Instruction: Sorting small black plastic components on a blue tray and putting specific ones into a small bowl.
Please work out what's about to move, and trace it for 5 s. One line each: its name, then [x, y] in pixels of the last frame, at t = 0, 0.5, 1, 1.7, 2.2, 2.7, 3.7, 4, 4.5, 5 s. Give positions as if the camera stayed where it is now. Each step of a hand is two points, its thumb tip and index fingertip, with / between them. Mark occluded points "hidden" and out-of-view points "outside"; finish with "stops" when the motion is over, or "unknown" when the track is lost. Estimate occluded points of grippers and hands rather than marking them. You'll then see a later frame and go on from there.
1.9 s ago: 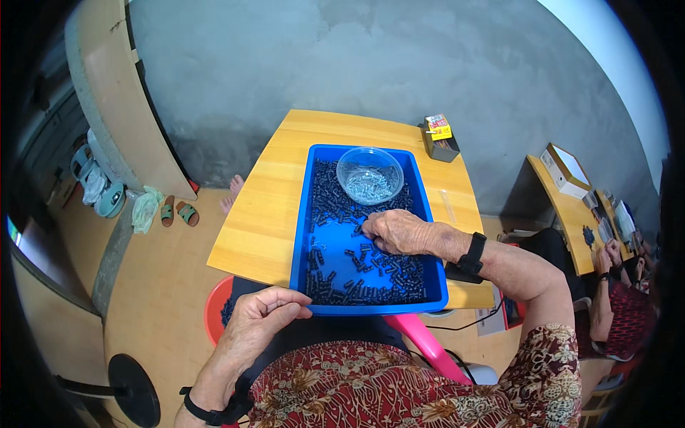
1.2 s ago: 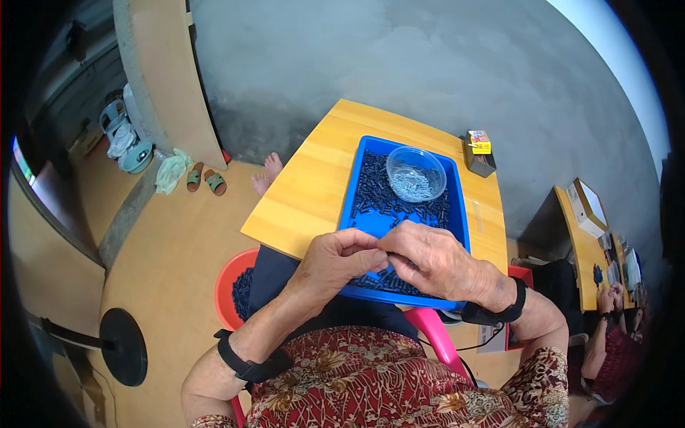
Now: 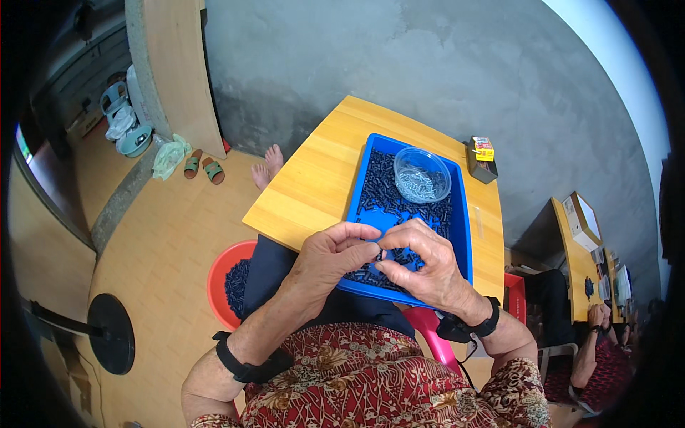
small black plastic component: [380, 255] [382, 262] [384, 252] [388, 249] [390, 251] [385, 256] [352, 241] stops
left hand: [376, 248]/[377, 234] [381, 255]/[380, 237] [376, 249]/[377, 236] [382, 247]/[384, 240] [387, 251]/[389, 247] [382, 257]/[384, 255] [349, 245]/[348, 241] stops
right hand: [382, 264]/[387, 249] [383, 269]/[387, 253] [391, 259]/[392, 249] [391, 255]/[395, 243] [392, 262]/[399, 247] [401, 266]/[409, 246] [420, 184]/[417, 181] [392, 216]/[389, 211] [387, 215]/[383, 212] [384, 219]/[380, 211]

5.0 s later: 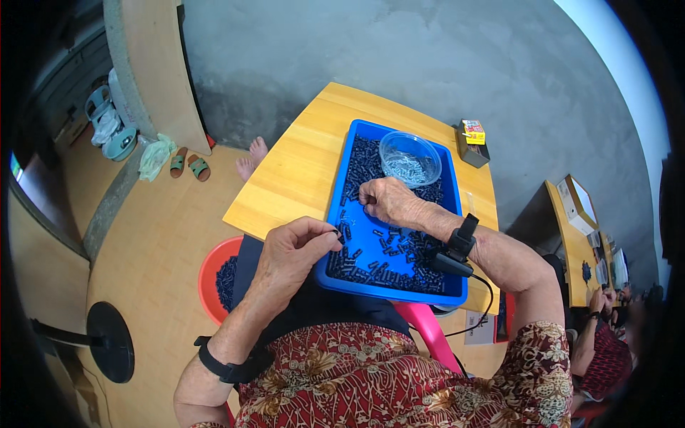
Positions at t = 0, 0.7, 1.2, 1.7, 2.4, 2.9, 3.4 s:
small black plastic component: [338, 234] [347, 238] [358, 245] [360, 253] [357, 243] [355, 246] [353, 239]
small metal spring clip: hidden [365, 222] [368, 240] [365, 242] [361, 245] hidden hidden
left hand: [335, 236]/[336, 234] [346, 243]/[349, 240] [356, 255]/[356, 245] [356, 258]/[354, 250] [355, 250]/[358, 245] [351, 250]/[357, 242] [349, 245]/[358, 240]
right hand: [371, 208]/[367, 201] [372, 228]/[373, 222] [376, 242]/[375, 240] [373, 253]/[374, 251] [370, 251]/[374, 241] [356, 262]/[365, 247] [355, 256]/[366, 246]

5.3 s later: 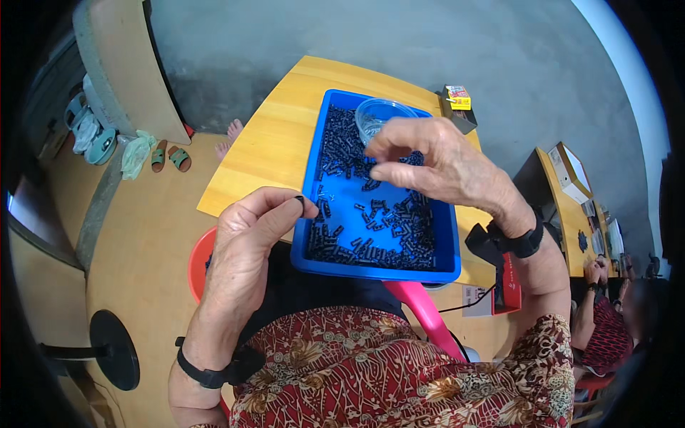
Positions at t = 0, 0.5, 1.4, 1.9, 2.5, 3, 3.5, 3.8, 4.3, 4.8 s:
small black plastic component: [300, 201] [292, 200] [302, 205] [303, 203] [304, 204] [308, 206] [310, 206] [312, 204] [321, 197] [310, 190]
small black plastic component: hidden hidden hidden hidden hidden hidden hidden [380, 199] [329, 210] hidden
left hand: [300, 205]/[311, 202] [289, 205]/[300, 200] [301, 208]/[306, 208] [302, 208]/[308, 207] [304, 207]/[309, 207] [307, 210]/[312, 207] [309, 211]/[313, 208] [310, 207]/[315, 205] [318, 203]/[323, 197] [311, 200]/[312, 192]
right hand: [382, 181]/[381, 157] [394, 251]/[389, 242] [399, 196]/[391, 187] [390, 204]/[386, 195] [389, 204]/[385, 198] [390, 209]/[388, 200] [390, 210]/[387, 200] [387, 206]/[389, 197] [338, 223]/[342, 214] [323, 220]/[328, 211]

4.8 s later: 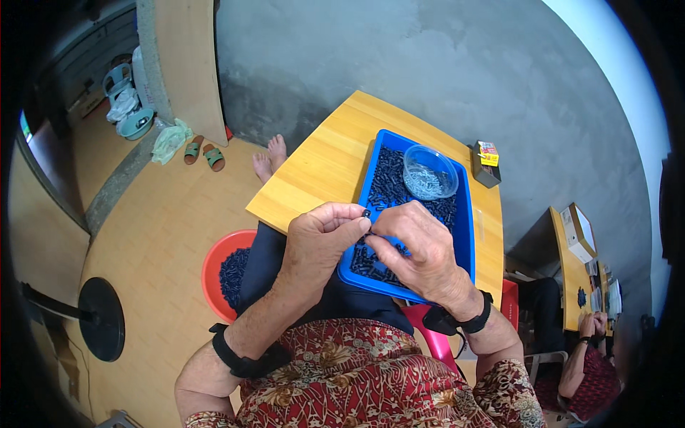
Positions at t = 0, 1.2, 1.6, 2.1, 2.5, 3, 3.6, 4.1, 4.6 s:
small black plastic component: [366, 214] [371, 222] [371, 222] [373, 221] [383, 236] [381, 248] [386, 251] stops
small black plastic component: hidden [377, 232] [378, 232] [389, 230] [397, 234] [390, 248] [395, 248] [402, 251] [397, 250]
left hand: [368, 223]/[366, 216] [360, 214]/[371, 219] [362, 217]/[370, 221] [368, 230]/[369, 221] [375, 245]/[380, 234] [375, 250]/[375, 240] [380, 253]/[384, 247] [381, 255]/[386, 248] [384, 259]/[387, 251]
right hand: [374, 241]/[382, 234] [381, 238]/[390, 236] [378, 235]/[389, 235] [393, 237]/[403, 233] [403, 242]/[410, 236] [398, 256]/[402, 248] [404, 253]/[407, 248] [412, 258]/[416, 247] [405, 258]/[406, 248]

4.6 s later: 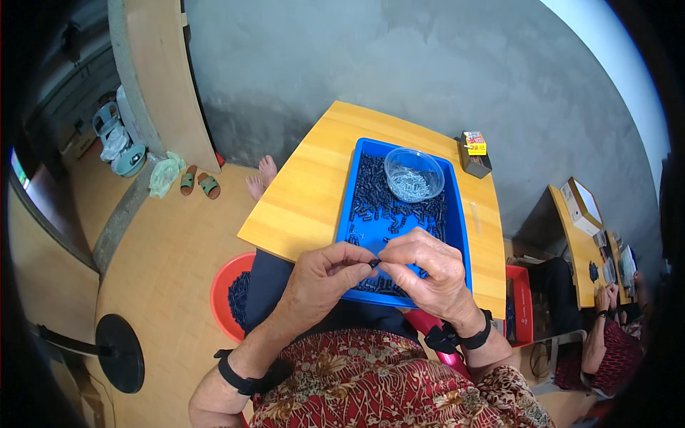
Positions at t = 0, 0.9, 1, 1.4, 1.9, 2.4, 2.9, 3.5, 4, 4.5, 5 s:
small black plastic component: [374, 263] [370, 256] [370, 255] [370, 254] stops
small black plastic component: [379, 260] [377, 251] [376, 250] [374, 250] stops
left hand: [369, 270]/[372, 261] [364, 261]/[369, 254] [364, 261]/[369, 254] [363, 259]/[369, 253] [367, 256]/[374, 255] [365, 256]/[373, 253] [365, 258]/[367, 251] [365, 253]/[368, 250] [364, 257]/[370, 257] [359, 252]/[365, 251] [359, 251]/[365, 251]
right hand: [389, 267]/[387, 258] [384, 259]/[384, 245] [385, 260]/[384, 247] [373, 269]/[380, 248] [372, 261]/[378, 246] [379, 261]/[382, 248] [377, 254]/[384, 254] [368, 257]/[378, 241] [369, 262]/[383, 253] [365, 256]/[381, 254] [363, 256]/[381, 258]

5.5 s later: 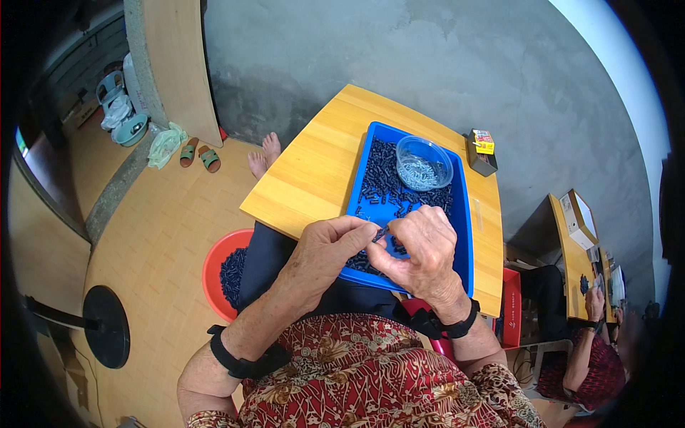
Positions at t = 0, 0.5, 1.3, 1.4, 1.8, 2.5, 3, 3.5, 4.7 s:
small black plastic component: [383, 231] [384, 237] hidden hidden hidden hidden hidden hidden [426, 224]
left hand: [371, 228]/[380, 234] [373, 236]/[380, 242] [373, 216]/[393, 209] [373, 219]/[394, 211] [382, 228]/[393, 213] [381, 231]/[392, 210] [384, 243]/[381, 243] [373, 249]/[371, 249] [376, 243]/[379, 240]
right hand: [378, 238]/[399, 244] [378, 243]/[396, 247] [350, 262]/[362, 250] [349, 264]/[357, 246] [348, 273]/[355, 249] [346, 273]/[351, 255] [380, 245]/[400, 240] [374, 255]/[393, 253] [429, 229]/[431, 221]

